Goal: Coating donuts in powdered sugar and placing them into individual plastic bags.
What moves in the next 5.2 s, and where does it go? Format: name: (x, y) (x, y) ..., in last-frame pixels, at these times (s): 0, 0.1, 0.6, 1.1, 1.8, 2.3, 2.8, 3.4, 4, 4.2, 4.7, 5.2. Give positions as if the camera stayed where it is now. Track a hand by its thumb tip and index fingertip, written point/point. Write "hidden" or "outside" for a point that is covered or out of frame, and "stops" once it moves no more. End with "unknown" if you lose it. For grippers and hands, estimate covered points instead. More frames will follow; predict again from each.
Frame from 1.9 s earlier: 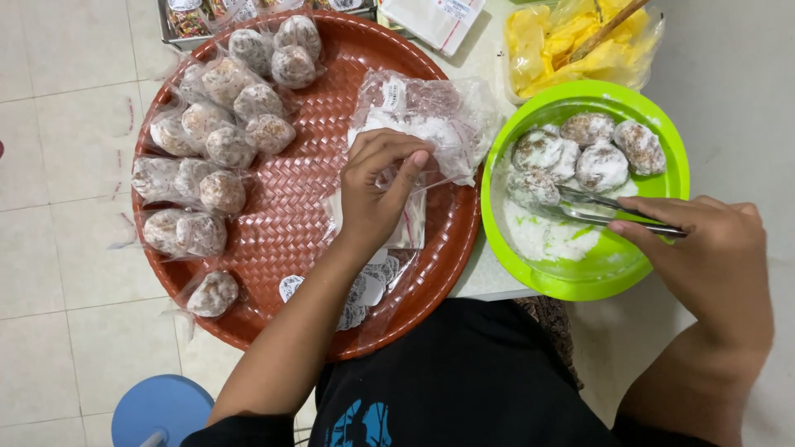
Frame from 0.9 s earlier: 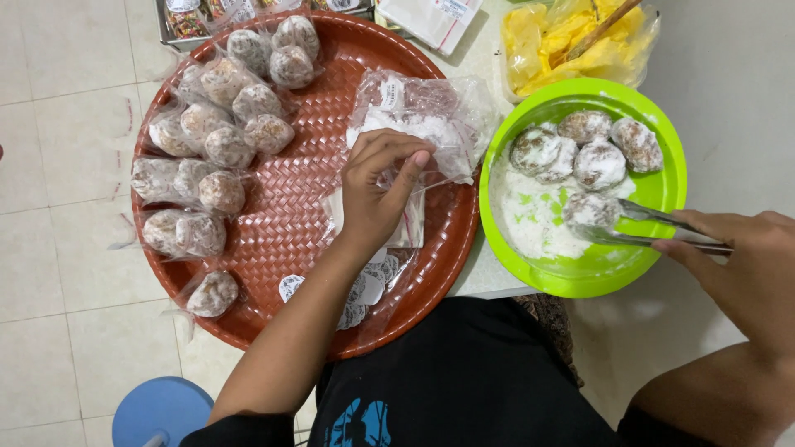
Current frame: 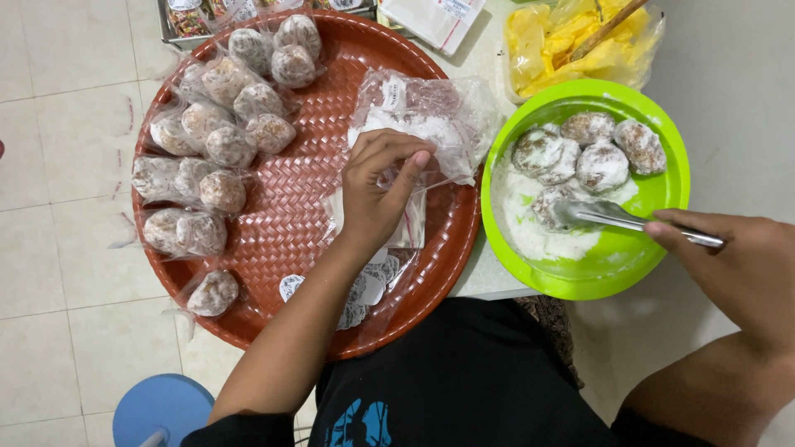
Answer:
metal tongs: (636, 222) (630, 223) (614, 231) (622, 228) (597, 230) (624, 218) (663, 197) (628, 207) (598, 225) (598, 222) (620, 211) (639, 193)
sugar-coated donut: (559, 209) (557, 209) (531, 218) (537, 213) (522, 222) (535, 197) (543, 192) (543, 195) (534, 213) (534, 212) (537, 197) (540, 191)
right hand: (655, 223)/(663, 214) (645, 226)/(649, 220) (622, 247)/(622, 205) (629, 242)/(636, 200) (596, 253)/(595, 205) (637, 237)/(647, 195) (695, 209)/(700, 178) (638, 225)/(646, 183) (617, 249)/(616, 206) (618, 240)/(620, 204) (636, 227)/(644, 192) (660, 222)/(681, 184)

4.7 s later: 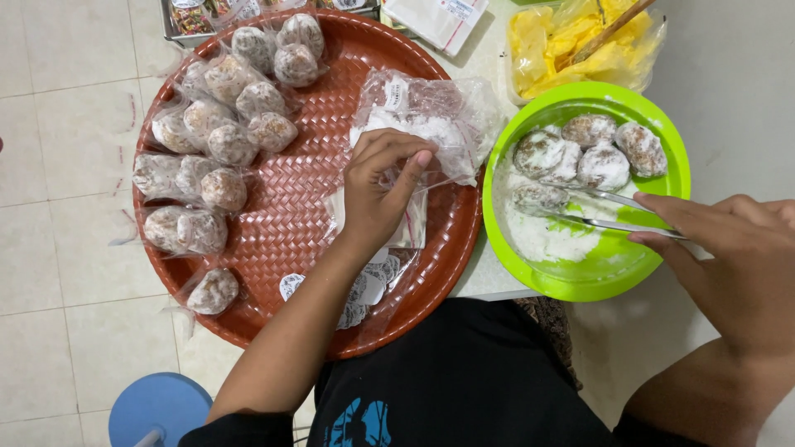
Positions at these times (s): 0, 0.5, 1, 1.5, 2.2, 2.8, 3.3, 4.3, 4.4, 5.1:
metal tongs: (621, 214) (640, 196) (616, 186) (637, 148) (628, 143) (637, 206) (614, 222) (597, 218) (603, 210) (596, 215)
sugar-coated donut: (539, 199) (542, 193) (542, 193) (542, 193) (542, 193) (542, 193) (534, 214) (534, 205) (538, 199) (532, 205)
right hand: (637, 229)/(645, 195) (660, 225)/(682, 187) (625, 220)/(642, 172) (648, 177)/(679, 148) (637, 174)/(668, 143) (653, 226)/(660, 188) (632, 243)/(634, 199) (613, 240)/(612, 206) (615, 234)/(617, 198) (611, 239)/(611, 203)

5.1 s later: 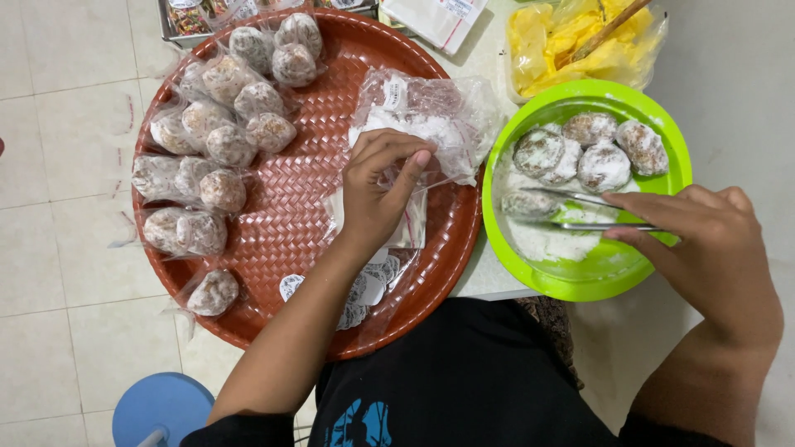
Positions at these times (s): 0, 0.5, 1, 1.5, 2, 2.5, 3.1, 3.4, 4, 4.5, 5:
metal tongs: (596, 214) (599, 215) (635, 215) (634, 215) (627, 217) (625, 216) (643, 219) (639, 221) (643, 223) (642, 226) (666, 211)
sugar-coated donut: (530, 205) (530, 205) (571, 203) (573, 206) (576, 210) (576, 211) (577, 210) (575, 212) (572, 204) (570, 208) (591, 182)
right hand: (611, 238)/(611, 202) (615, 236)/(611, 207) (656, 233)/(660, 202) (654, 230)/(658, 201) (650, 235)/(653, 200) (644, 236)/(644, 200) (665, 223)/(667, 195) (654, 229)/(658, 199) (656, 237)/(660, 199) (656, 237)/(661, 202) (685, 228)/(697, 191)

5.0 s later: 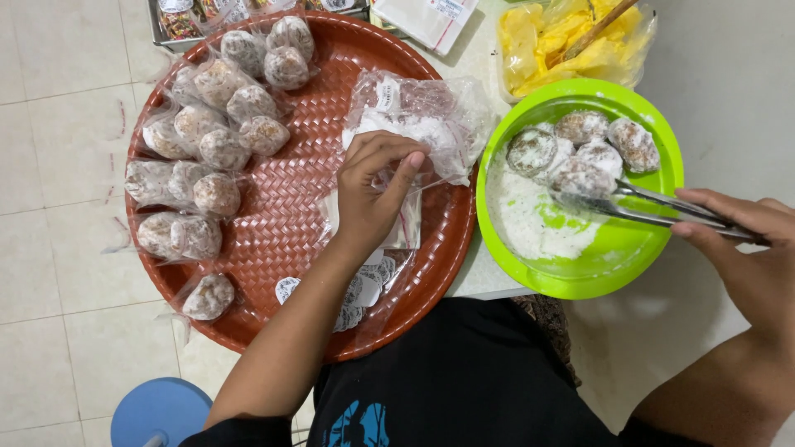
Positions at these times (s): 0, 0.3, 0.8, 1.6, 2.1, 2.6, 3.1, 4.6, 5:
metal tongs: (658, 209) (637, 215) (635, 216) (625, 221) (624, 220) (670, 213) (687, 224) (667, 222) (673, 220)
sugar-coated donut: (583, 181) (564, 198) (563, 203) (563, 208) (556, 209) (585, 179) (591, 195) (576, 198) (577, 193)
small clear plastic bag: (434, 163) (433, 162) (433, 162) (433, 163) (433, 163) (514, 190) (551, 203) (567, 208) (555, 197)
left hand: (421, 157)/(426, 153) (420, 156)/(425, 152) (419, 157)/(426, 151) (421, 157)/(426, 153) (421, 156)/(426, 152) (478, 182)/(483, 166) (517, 188)/(526, 174) (571, 236)/(587, 201) (567, 215)/(581, 137)
right hand: (677, 226)/(688, 188) (652, 229)/(661, 196) (651, 230)/(657, 199) (646, 236)/(653, 202) (641, 234)/(644, 205) (703, 220)/(705, 184) (716, 233)/(713, 196) (691, 225)/(693, 196) (697, 226)/(699, 195)

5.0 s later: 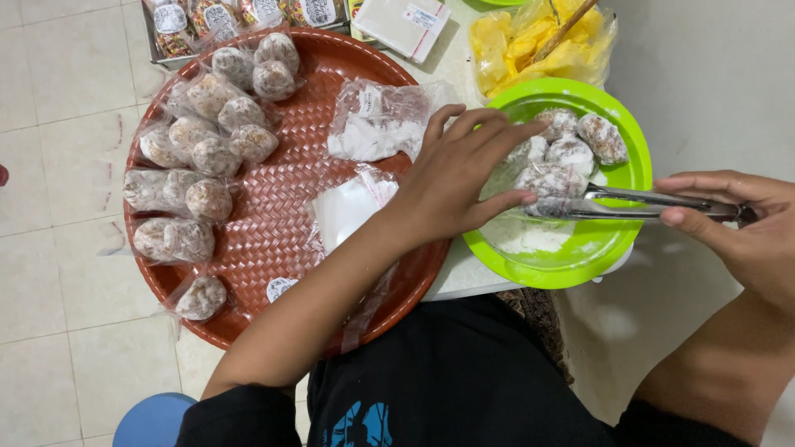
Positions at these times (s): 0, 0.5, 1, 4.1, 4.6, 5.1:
metal tongs: (640, 205) (635, 200) (640, 203) hidden hidden (581, 229)
sugar-coated donut: (550, 184) (544, 182) (547, 186) (530, 189) (514, 191) (506, 191)
small clear plastic bag: (522, 184) (522, 175) (521, 177) (541, 187) (526, 187) (517, 187)
left hand: (535, 201)/(540, 126) (528, 207)/(548, 122) (521, 206)/(534, 130) (546, 201)/(549, 111) (531, 194)/(524, 114) (531, 194)/(518, 114)

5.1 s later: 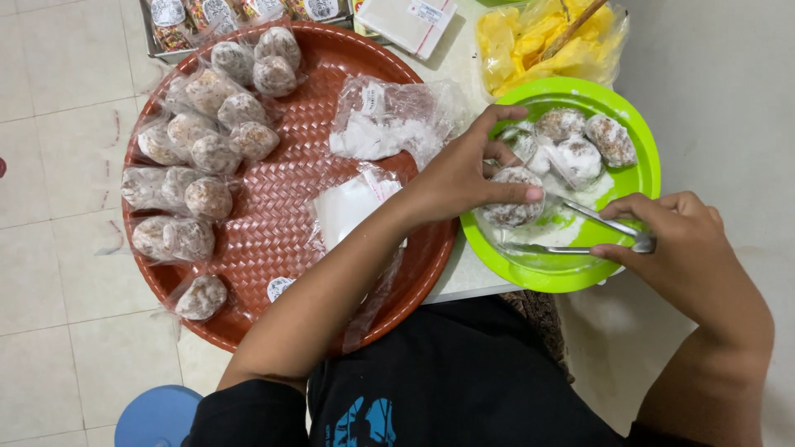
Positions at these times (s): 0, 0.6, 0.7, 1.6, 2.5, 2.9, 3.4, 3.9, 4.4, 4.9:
sugar-coated donut: (513, 196) (530, 218) (530, 216) (530, 198) (518, 180) (517, 177) (545, 178) (516, 169) (508, 182) (518, 188)
small clear plastic bag: (524, 192) (547, 210) (548, 207) (539, 193) (528, 175) (530, 174) (550, 175) (528, 164) (515, 177) (524, 183)
left hand: (538, 200)/(527, 117) (564, 214)/(556, 114) (564, 214)/(556, 115) (563, 216)/(563, 96) (550, 201)/(561, 87) (545, 201)/(554, 87) (543, 204)/(591, 102) (545, 180)/(524, 78) (520, 175)/(516, 134) (523, 175)/(520, 152)
right hand: (600, 260)/(607, 218) (550, 182)/(536, 160) (550, 176)/(540, 161) (575, 190)/(546, 163) (604, 156)/(600, 142) (584, 169)/(565, 160) (556, 199)/(553, 163) (630, 141)/(622, 134) (619, 128)/(613, 130) (611, 136)/(617, 97)

